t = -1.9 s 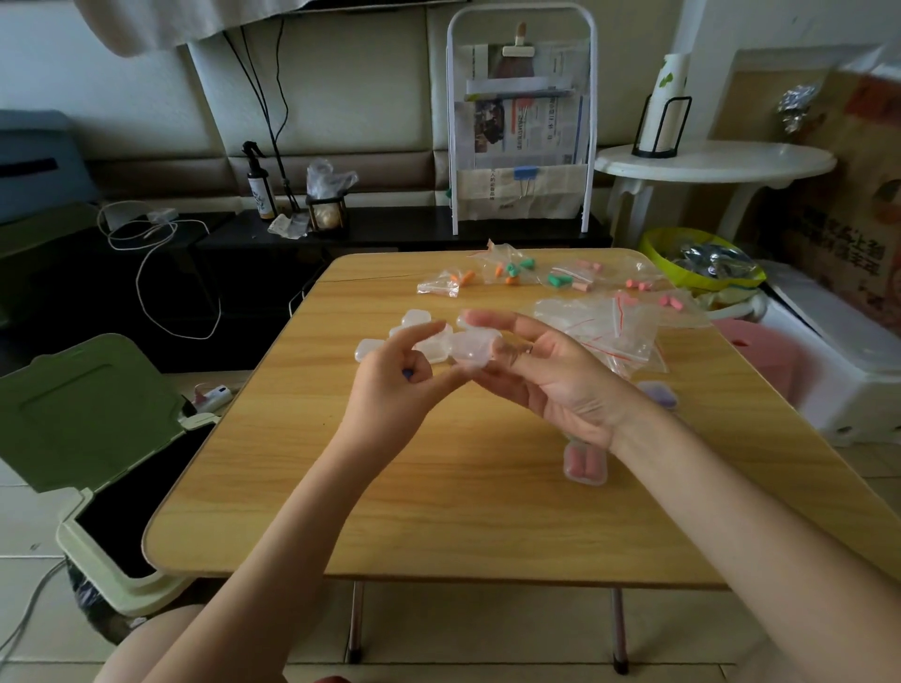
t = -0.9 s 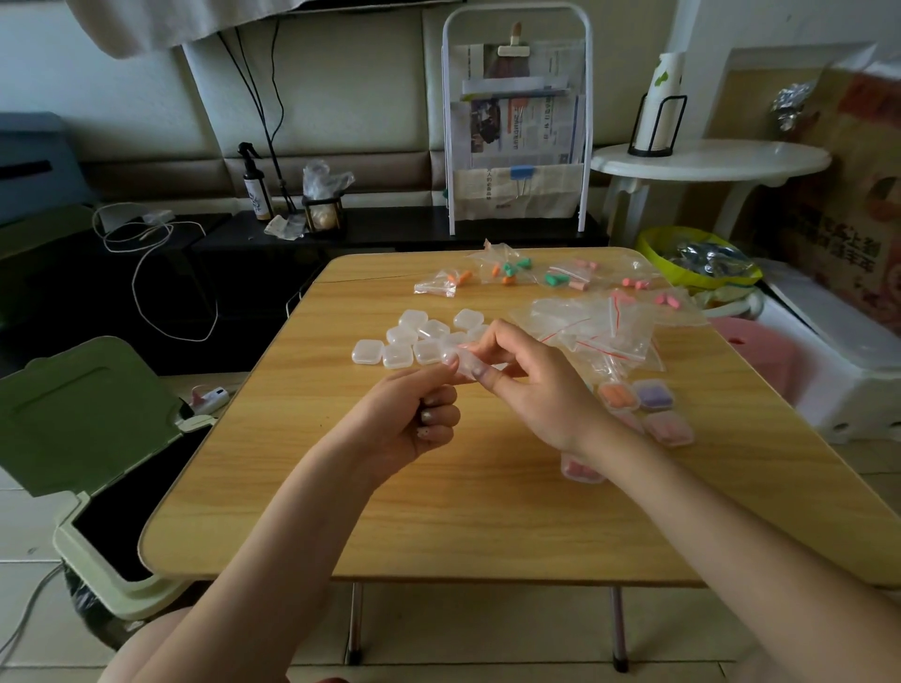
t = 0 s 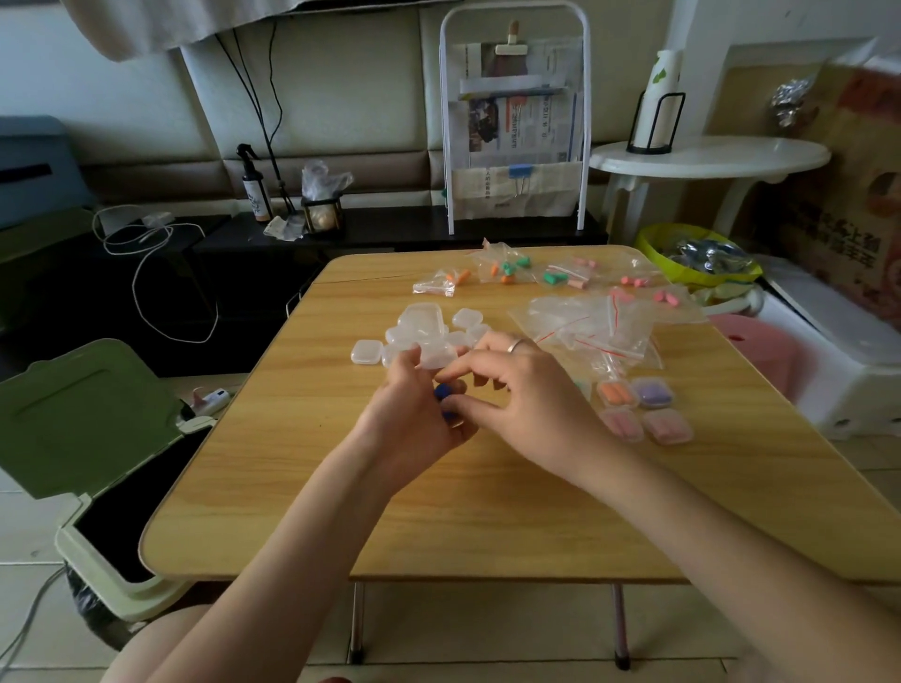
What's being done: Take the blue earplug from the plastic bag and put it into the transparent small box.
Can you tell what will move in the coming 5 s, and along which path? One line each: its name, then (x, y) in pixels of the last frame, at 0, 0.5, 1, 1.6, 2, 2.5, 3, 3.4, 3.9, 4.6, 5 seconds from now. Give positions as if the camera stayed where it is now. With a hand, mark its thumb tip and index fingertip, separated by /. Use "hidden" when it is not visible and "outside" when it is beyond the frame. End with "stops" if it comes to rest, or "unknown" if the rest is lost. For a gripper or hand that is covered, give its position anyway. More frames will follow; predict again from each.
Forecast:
small transparent plastic box: (429, 345) (467, 352) (480, 360) (436, 351) (438, 355) (460, 359) (469, 363) (475, 366) (581, 347) (645, 459) (641, 458)
blue foam earplug: (442, 391) (476, 346) (474, 371) (428, 362) (431, 367) (451, 367) (460, 365) (468, 366) (574, 347) (638, 459) (635, 458)
blue foam earplug: (449, 415) (460, 413) (466, 414) (448, 402) (465, 345) (468, 366) (476, 366) (483, 366) (589, 347) (653, 458) (648, 458)
left hand: (426, 348)/(483, 359) (450, 352)/(490, 363) (471, 348)/(501, 366) (433, 354)/(474, 356) (429, 360)/(471, 363) (449, 357)/(491, 368) (438, 346)/(505, 380) (458, 352)/(509, 384) (527, 423)/(535, 390) (596, 467)/(600, 443) (578, 454)/(589, 425)
right hand: (445, 397)/(438, 374) (482, 329)/(477, 324) (475, 346)/(469, 345) (450, 404)/(436, 389) (481, 347)/(472, 342) (487, 335)/(472, 332) (459, 384)/(448, 337) (482, 368)/(464, 349) (553, 364)/(557, 337) (630, 492)/(624, 436) (602, 432)/(598, 424)

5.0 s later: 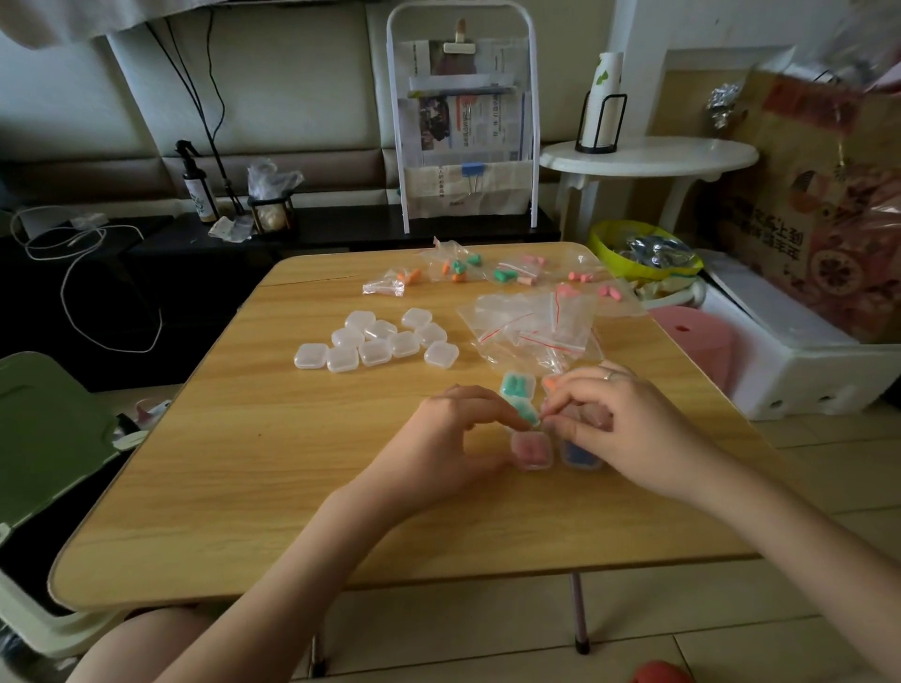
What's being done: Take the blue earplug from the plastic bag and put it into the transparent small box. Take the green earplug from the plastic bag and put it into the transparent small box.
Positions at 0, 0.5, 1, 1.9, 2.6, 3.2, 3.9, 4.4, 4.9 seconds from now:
small transparent plastic box: (441, 355) (438, 357) (388, 399) (365, 382) stops
clear zip bag for green earplugs: (452, 258) (452, 258) (452, 258) (379, 335) (422, 375) (445, 379) (439, 377) (441, 378) (438, 350)
green foam earplug: (458, 265) (458, 265) (458, 265) (403, 312) hidden hidden hidden (450, 394) (409, 346)
green foam earplug: (458, 269) (458, 269) (458, 269) (413, 318) hidden hidden hidden hidden (410, 356)
left hand: (518, 450)/(529, 420) (396, 401)/(408, 390) (391, 427)/(402, 365) (331, 350)/(347, 347) (405, 399)/(398, 390) (434, 384)/(424, 387) (419, 372)/(405, 402) (401, 357)/(388, 391) (449, 383)/(430, 411)
right hand: (540, 427)/(538, 419) (421, 360)/(420, 334) (409, 288)/(401, 287) (406, 347)/(380, 308) (384, 390)/(404, 397) (440, 370)/(434, 384) (423, 379)/(436, 390) (452, 393)/(436, 389) (432, 383)/(420, 318)

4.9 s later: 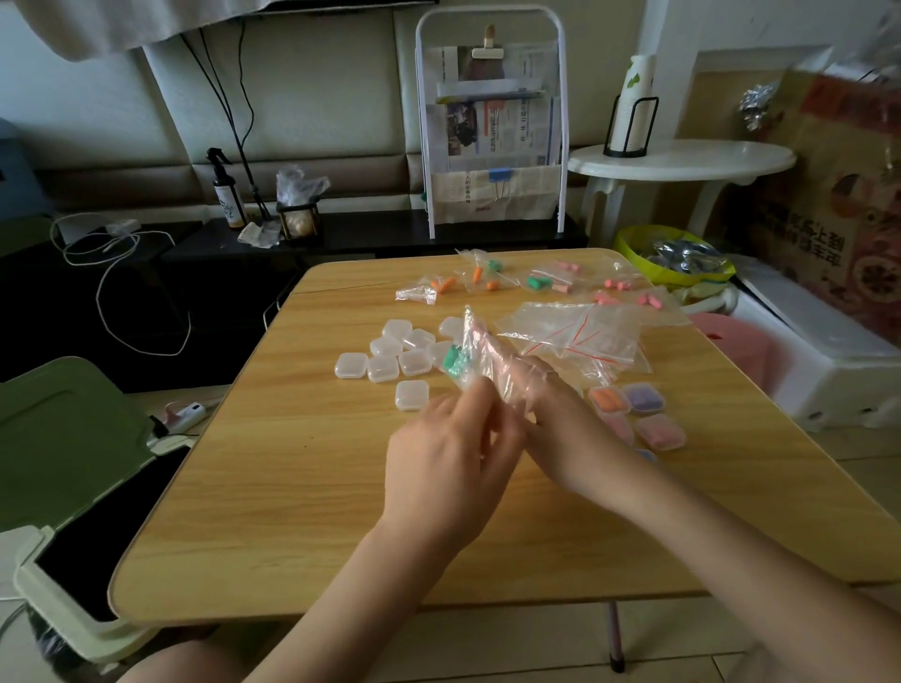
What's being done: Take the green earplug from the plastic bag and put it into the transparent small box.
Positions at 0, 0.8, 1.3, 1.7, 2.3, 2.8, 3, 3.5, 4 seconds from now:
clear zip bag for green earplugs: (481, 360) (490, 369) (482, 403) (486, 394) (483, 390) (491, 405) (484, 397) (452, 375) (457, 386)
green foam earplug: (453, 356) (466, 377) (463, 397) (467, 386) (471, 384) (488, 407) (484, 403) (538, 349) (557, 406)
green foam earplug: (455, 368) (468, 386) (463, 404) (472, 393) (474, 391) (487, 415) (503, 424) (549, 448) (556, 466)
left hand: (510, 399)/(489, 427) (449, 363)/(451, 365) (445, 369)/(434, 367) (441, 363)/(428, 366) (445, 382)/(436, 379) (474, 390)/(457, 376) (453, 382)/(442, 373) (410, 367)/(411, 356) (413, 366)/(407, 364)
right hand: (483, 397)/(470, 329) (479, 388)/(472, 357) (450, 415)/(448, 379) (472, 411)/(462, 379) (474, 406)/(467, 380) (467, 425)/(478, 394) (468, 410)/(472, 398) (524, 355)/(527, 359) (511, 410)/(529, 425)

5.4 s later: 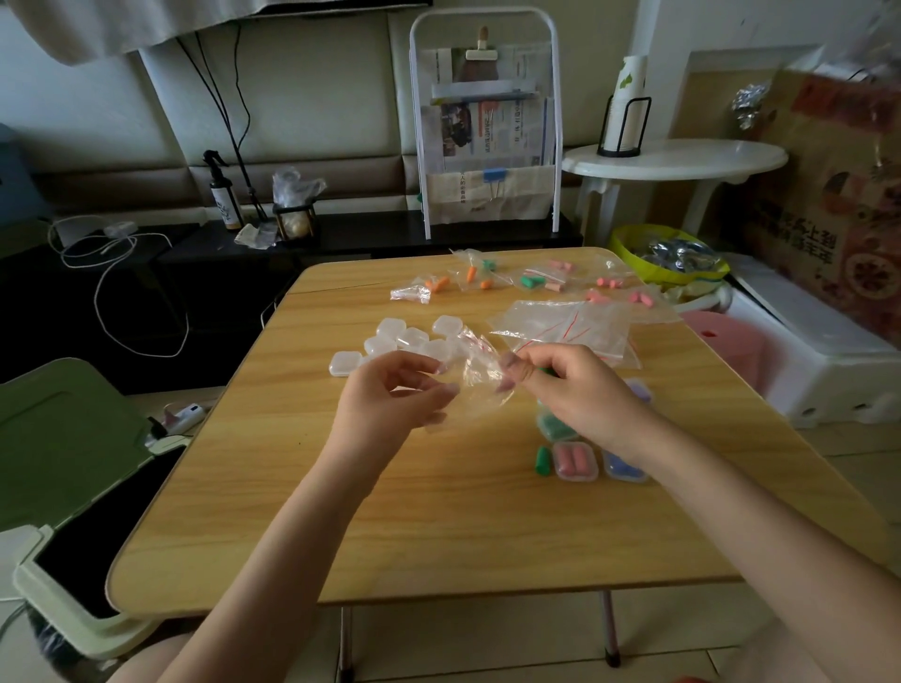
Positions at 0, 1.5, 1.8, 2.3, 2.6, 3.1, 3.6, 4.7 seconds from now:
small transparent plastic box: (405, 392) (405, 392) (405, 392) (405, 392) (405, 392) (405, 392) (409, 396) (460, 377)
clear zip bag for green earplugs: (472, 377) (470, 426) (479, 405) (553, 323) (560, 330) stops
green foam earplug: hidden (535, 379) (548, 367) (610, 329) (610, 331) (530, 382) hidden (507, 378)
green foam earplug: (543, 460) (543, 460) (543, 460) (543, 460) (540, 456) (482, 398) (504, 393) (514, 388)
left hand: (455, 393)/(443, 374) (472, 375)/(471, 388) (474, 375)/(472, 362) (546, 466)/(545, 420) (542, 459)/(552, 436) (490, 409)/(467, 394) (404, 402)/(416, 363) (447, 365)/(461, 369)
right hand: (495, 350)/(493, 390) (478, 384)/(484, 388) (486, 370)/(496, 376) (583, 318)/(582, 300) (586, 305)/(589, 281) (478, 374)/(480, 385) (495, 372)/(478, 377) (460, 389)/(463, 357)

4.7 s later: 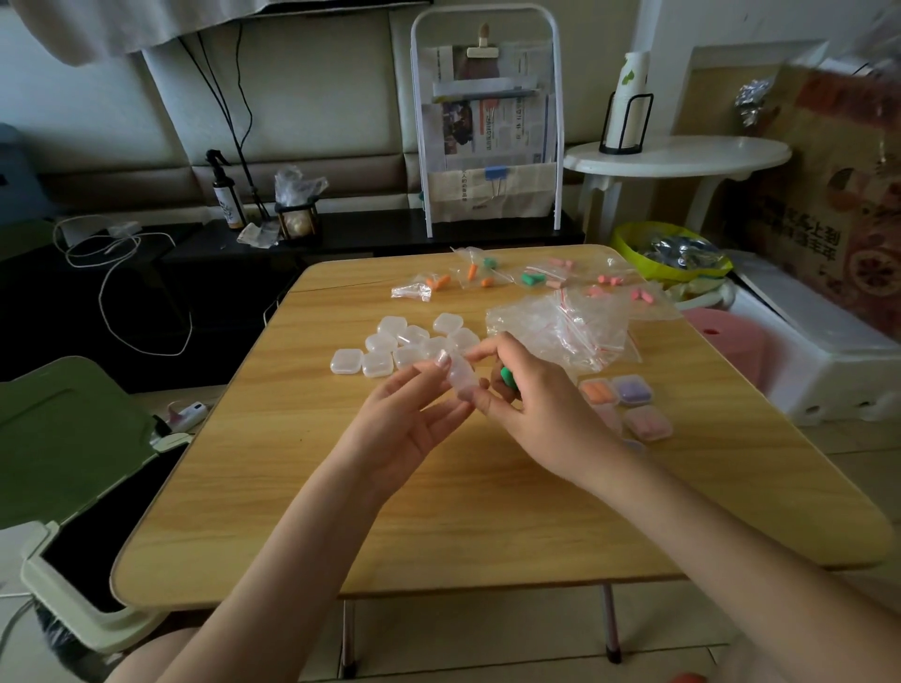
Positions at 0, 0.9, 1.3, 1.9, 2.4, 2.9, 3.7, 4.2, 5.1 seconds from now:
small transparent plastic box: (459, 373) (470, 363) (465, 356) (477, 373) (499, 395) (469, 382) (487, 386) (474, 380) (489, 386)
green foam earplug: (507, 375) (519, 370) (520, 367) (521, 382) (521, 375) (520, 369) (475, 386) (462, 383) (480, 378)
green foam earplug: (512, 384) (523, 378) (532, 376) hidden hidden hidden hidden hidden (496, 391)
left hand: (447, 362)/(460, 365) (460, 369)/(470, 367) (457, 350)/(484, 353) (466, 370)/(486, 367) (487, 397)/(512, 392) (466, 388)/(488, 390) (484, 395)/(499, 393) (470, 389)/(475, 380) (482, 382)/(491, 379)
right hand: (460, 385)/(462, 354) (462, 377)/(470, 338) (465, 374)/(458, 325) (470, 383)/(467, 344) (517, 340)/(500, 355) (516, 348)/(524, 352) (498, 350)/(479, 377) (499, 361)/(493, 358) (493, 369)/(502, 371)

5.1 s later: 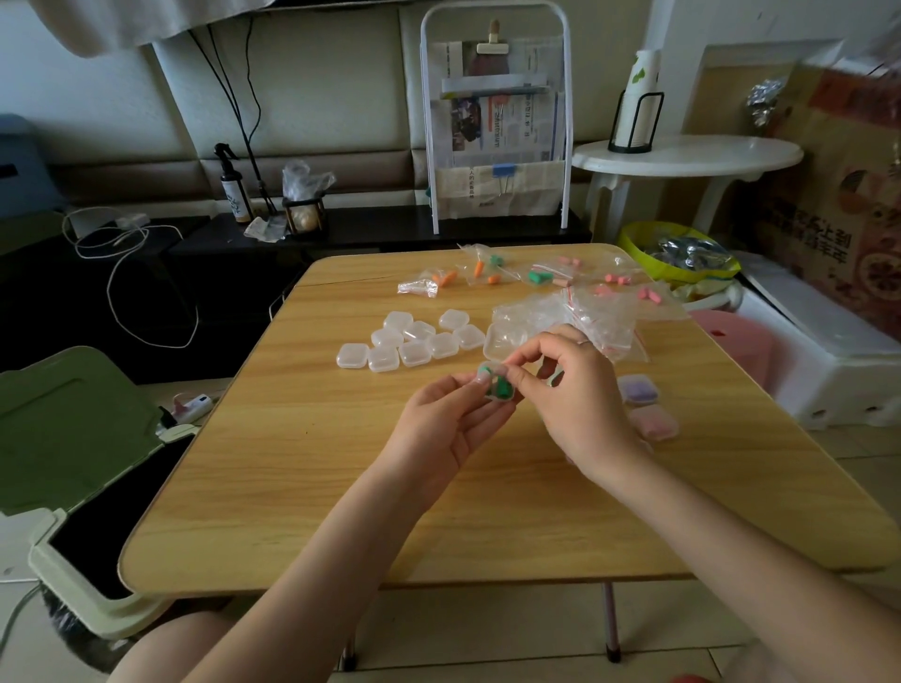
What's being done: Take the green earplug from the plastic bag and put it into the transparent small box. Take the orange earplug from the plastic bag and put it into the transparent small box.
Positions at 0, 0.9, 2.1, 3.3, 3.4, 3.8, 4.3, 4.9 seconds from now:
small transparent plastic box: (496, 382) (514, 375) (672, 453) hidden hidden hidden hidden hidden
green foam earplug: (486, 375) (509, 373) (663, 454) hidden hidden hidden hidden hidden
green foam earplug: (503, 387) (520, 378) (677, 452) hidden hidden hidden hidden hidden
small transparent plastic box: (415, 353) (415, 353) (415, 353) (415, 353) (415, 353) (415, 352) (440, 375) (454, 393)
clear bag with orange earplugs: (484, 273) (484, 273) (484, 273) (484, 273) (484, 273) (484, 273) (474, 268) (471, 292)
left hand: (488, 378)/(497, 375) (483, 366)/(514, 383) (569, 457)/(590, 445) (485, 377)/(476, 341) (455, 367)/(450, 329) (429, 367)/(435, 325) (445, 366)/(449, 349) (464, 386)/(468, 362)
right hand: (499, 365)/(508, 368) (508, 383)/(496, 354) (662, 481)/(651, 432) (576, 371)/(571, 389) (544, 367)/(546, 384) (490, 330)/(480, 323) (488, 288)/(483, 285) (484, 294)/(479, 286)

